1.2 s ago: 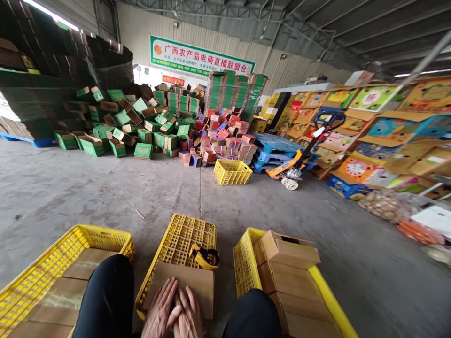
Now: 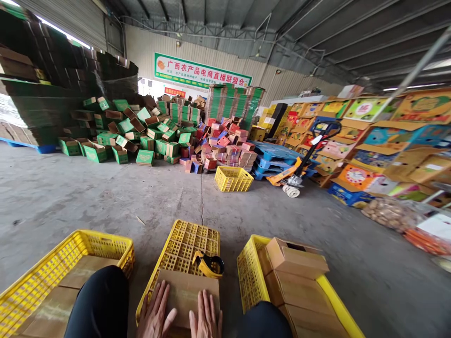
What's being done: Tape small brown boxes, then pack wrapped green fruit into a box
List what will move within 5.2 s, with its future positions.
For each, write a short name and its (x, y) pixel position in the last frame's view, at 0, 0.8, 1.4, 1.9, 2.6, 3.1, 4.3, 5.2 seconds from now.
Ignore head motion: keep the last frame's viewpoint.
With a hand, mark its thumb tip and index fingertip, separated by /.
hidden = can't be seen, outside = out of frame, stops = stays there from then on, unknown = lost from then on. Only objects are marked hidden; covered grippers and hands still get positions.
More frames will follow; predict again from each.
left hand: (169, 306)/(169, 286) (168, 301)/(169, 282) (185, 313)/(188, 297) (176, 296)/(180, 283) (169, 294)/(169, 277) (180, 307)/(180, 286) (165, 318)/(166, 297) (170, 303)/(170, 286)
right hand: (192, 308)/(197, 292) (199, 305)/(206, 290) (186, 310)/(188, 293) (181, 300)/(179, 286) (173, 298)/(177, 281) (180, 311)/(179, 293) (182, 325)/(186, 303) (168, 314)/(167, 292)

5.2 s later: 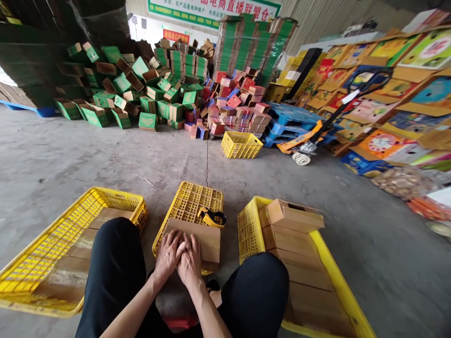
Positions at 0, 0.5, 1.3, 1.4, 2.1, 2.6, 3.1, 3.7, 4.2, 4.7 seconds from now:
small brown cardboard box: (192, 244) (190, 243) (188, 245) (189, 245) (188, 244) (187, 244) (188, 244) (189, 242) (182, 235) (188, 244)
left hand: (182, 243)/(182, 231) (179, 244)/(177, 230) (195, 253)/(197, 239) (196, 253)/(197, 239) (197, 253)/(197, 239) (197, 254)/(197, 238) (198, 258)/(199, 241) (171, 245)/(166, 231) (181, 245)/(179, 224) (208, 273)/(208, 247)
right hand: (181, 250)/(179, 235) (196, 248)/(197, 236) (206, 247)/(212, 237) (210, 244)/(214, 235) (218, 253)/(218, 240) (219, 263)/(216, 250) (215, 259)/(214, 248) (209, 250)/(213, 240) (209, 247)/(208, 240) unknown

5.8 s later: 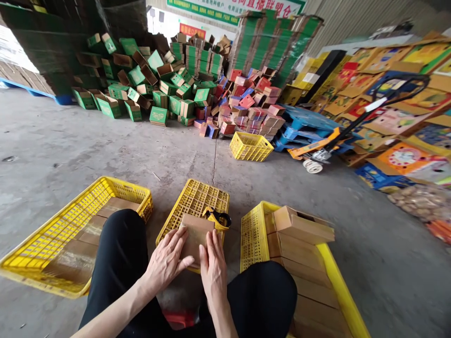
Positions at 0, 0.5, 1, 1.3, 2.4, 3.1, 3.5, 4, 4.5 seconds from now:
left hand: (192, 257)/(189, 232) (191, 245)/(187, 222) (182, 265)/(185, 242) (182, 264)/(185, 240) (174, 256)/(181, 248) (168, 254)/(176, 241) (173, 250)/(181, 237) (179, 244)/(182, 225) (173, 253)/(178, 235)
right hand: (201, 248)/(208, 231) (199, 248)/(206, 232) (202, 251)/(206, 234) (199, 255)/(197, 240) (184, 247)/(175, 234) (183, 256)/(175, 240) (177, 258)/(175, 243) (183, 249)/(176, 240) (189, 244)/(191, 228)

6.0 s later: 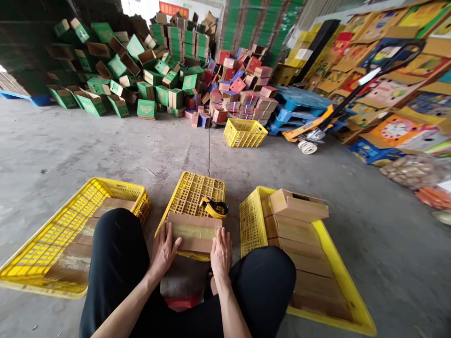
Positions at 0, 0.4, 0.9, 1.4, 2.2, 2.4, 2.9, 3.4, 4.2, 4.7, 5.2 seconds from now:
left hand: (179, 239)/(171, 222) (188, 241)/(180, 224) (203, 245)/(200, 228) (189, 241)/(185, 223) (178, 238)/(177, 224) (178, 239)/(177, 224) (184, 242)/(178, 225) (205, 240)/(211, 231) (195, 250)/(199, 239) (175, 243)/(179, 233) (179, 246)/(181, 234)
right hand: (216, 238)/(217, 228) (206, 236)/(207, 226) (200, 238)/(198, 226) (198, 238)/(199, 225) (178, 236)/(176, 224) (195, 237)/(194, 227) (213, 236)/(215, 227) (214, 238)/(212, 226) (205, 257)/(210, 240) (204, 252)/(210, 237) (196, 250)/(205, 236)

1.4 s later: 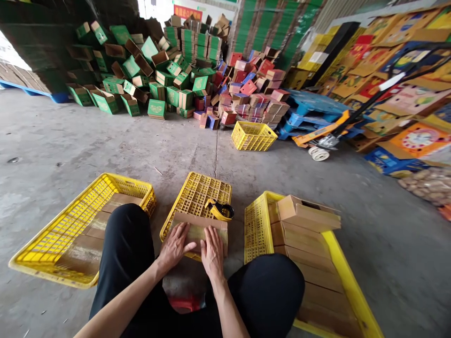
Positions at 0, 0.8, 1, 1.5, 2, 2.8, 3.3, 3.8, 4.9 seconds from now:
left hand: (195, 243)/(191, 224) (183, 239)/(183, 224) (184, 240)/(183, 225) (189, 243)/(185, 225) (211, 243)/(217, 234) (200, 252)/(205, 242) (181, 244)/(185, 234) (184, 247)/(187, 235) (178, 241)/(178, 229)
right hand: (204, 240)/(205, 228) (184, 237)/(182, 225) (201, 239)/(200, 229) (218, 240)/(221, 231) (219, 242)/(218, 230) (209, 261)/(215, 243) (209, 255)/(215, 240) (201, 252)/(210, 239) (199, 249)/(199, 236)

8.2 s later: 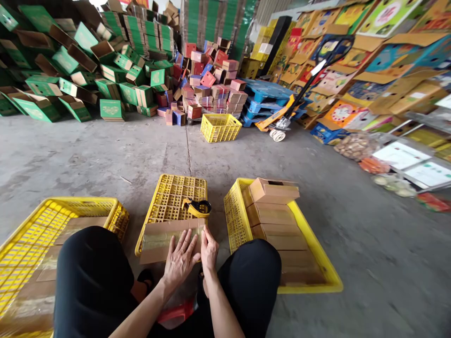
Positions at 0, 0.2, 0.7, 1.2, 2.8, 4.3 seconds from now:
left hand: (197, 251)/(199, 235) (195, 248)/(198, 234) (192, 248)/(197, 234) (164, 246)/(162, 231) (206, 259)/(190, 225) (168, 251)/(159, 227)
right hand: (204, 232)/(203, 225) (202, 239)/(202, 229) (198, 242)/(200, 232) (196, 240)/(198, 228) (192, 239)/(189, 223) (169, 242)/(171, 225)

